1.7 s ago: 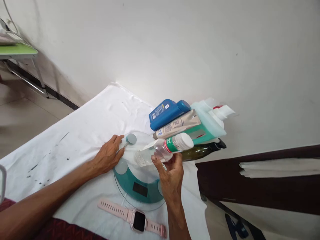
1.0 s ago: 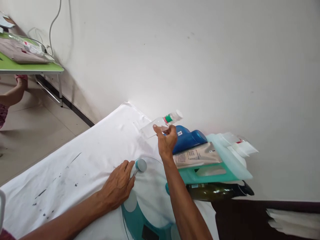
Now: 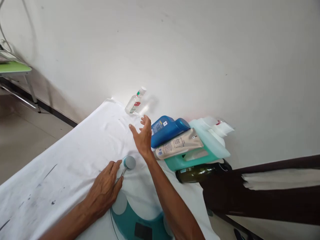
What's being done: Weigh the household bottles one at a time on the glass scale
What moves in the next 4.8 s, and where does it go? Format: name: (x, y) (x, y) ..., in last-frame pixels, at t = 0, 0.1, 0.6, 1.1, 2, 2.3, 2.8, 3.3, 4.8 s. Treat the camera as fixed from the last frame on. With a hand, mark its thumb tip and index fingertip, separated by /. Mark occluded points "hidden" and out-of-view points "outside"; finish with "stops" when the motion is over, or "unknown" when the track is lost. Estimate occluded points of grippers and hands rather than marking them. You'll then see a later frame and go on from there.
translucent green detergent jug: (202, 148) (202, 148) (202, 148) (199, 151) (208, 163) (243, 184) (199, 193) (195, 180) (195, 180)
right hand: (131, 124)/(143, 114) (140, 142)/(153, 130) (191, 154)/(207, 158) (198, 152)/(208, 155) (215, 159)/(215, 173) (251, 189)/(257, 212) (214, 218)/outside outside/(207, 215) outside/(201, 221)

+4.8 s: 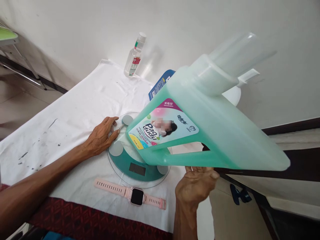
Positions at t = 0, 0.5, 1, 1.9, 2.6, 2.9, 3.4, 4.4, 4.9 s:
translucent green detergent jug: (193, 123) (189, 125) (171, 123) (110, 46) (119, 45) stops
beige squeeze tube: (178, 97) (178, 97) (178, 97) (178, 97) (178, 97) (178, 97) (211, 104) (173, 120) (173, 120)
right hand: (216, 170)/(191, 159) (184, 140)/(186, 156) (174, 130)/(200, 138) (105, 23)/(117, 33) (137, 81)/(159, 64) (176, 98)/(196, 97) (197, 100)/(195, 100) (187, 160)/(183, 149) (178, 152)/(172, 146)

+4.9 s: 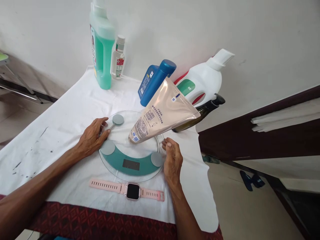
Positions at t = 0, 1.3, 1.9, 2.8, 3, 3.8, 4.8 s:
beige squeeze tube: (161, 113) (161, 116) (164, 115) (125, 58) (122, 56) (120, 58) (120, 58)
blue plastic bottle: (154, 81) (154, 81) (154, 81) (154, 81) (154, 81) (153, 84) (152, 122)
right hand: (170, 144)/(165, 139) (134, 138)/(145, 125) (136, 121)/(143, 124) (112, 69)/(116, 69) (111, 72)/(118, 70) (150, 75)/(161, 75) (144, 123)/(157, 114)

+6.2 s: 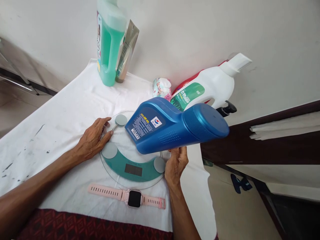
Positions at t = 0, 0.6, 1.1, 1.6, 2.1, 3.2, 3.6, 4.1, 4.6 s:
blue plastic bottle: (169, 126) (169, 126) (169, 126) (166, 127) (155, 81) (136, 67) stops
dark green pump bottle: (225, 110) (225, 110) (225, 110) (225, 110) (225, 110) (225, 110) (200, 121) (211, 131) (156, 130)
right hand: (177, 143)/(171, 144) (172, 143)/(170, 145) (159, 151)/(160, 132) (148, 131)/(170, 118) (145, 72)/(169, 66) (170, 106)/(200, 97) (203, 107)/(211, 110) (227, 115)/(221, 115) (158, 115)/(158, 114)

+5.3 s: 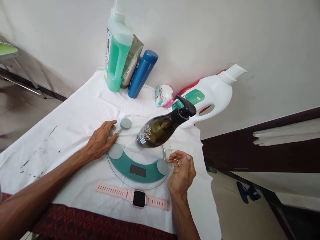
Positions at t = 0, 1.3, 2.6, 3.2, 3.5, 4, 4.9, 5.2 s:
dark green pump bottle: (161, 128) (161, 128) (157, 96) (119, 83) stops
white detergent jug with green label: (207, 96) (207, 96) (207, 96) (207, 96) (207, 96) (202, 98) (235, 135) (178, 127)
right hand: (189, 153)/(176, 151) (176, 149)/(170, 153) (135, 97)/(152, 86) (107, 81)/(121, 80) (139, 95)/(158, 87) (211, 98)/(211, 107) (264, 145)/(262, 177) (189, 135)/(197, 157)

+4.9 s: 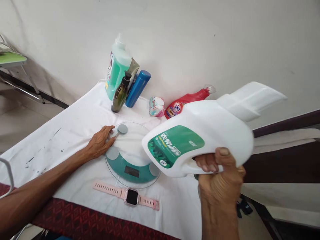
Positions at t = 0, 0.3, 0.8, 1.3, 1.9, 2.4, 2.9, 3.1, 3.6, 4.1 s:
white detergent jug with green label: (200, 137) (163, 130) (168, 126) stops
right hand: (215, 143)/(219, 168) (170, 136)/(177, 154) (192, 151)/(182, 149) (173, 156)/(170, 159) (172, 156)/(167, 159) (172, 154)/(166, 158) (170, 154)/(166, 158) (168, 155)/(166, 158) (165, 154)/(165, 157) (164, 153)/(165, 156)

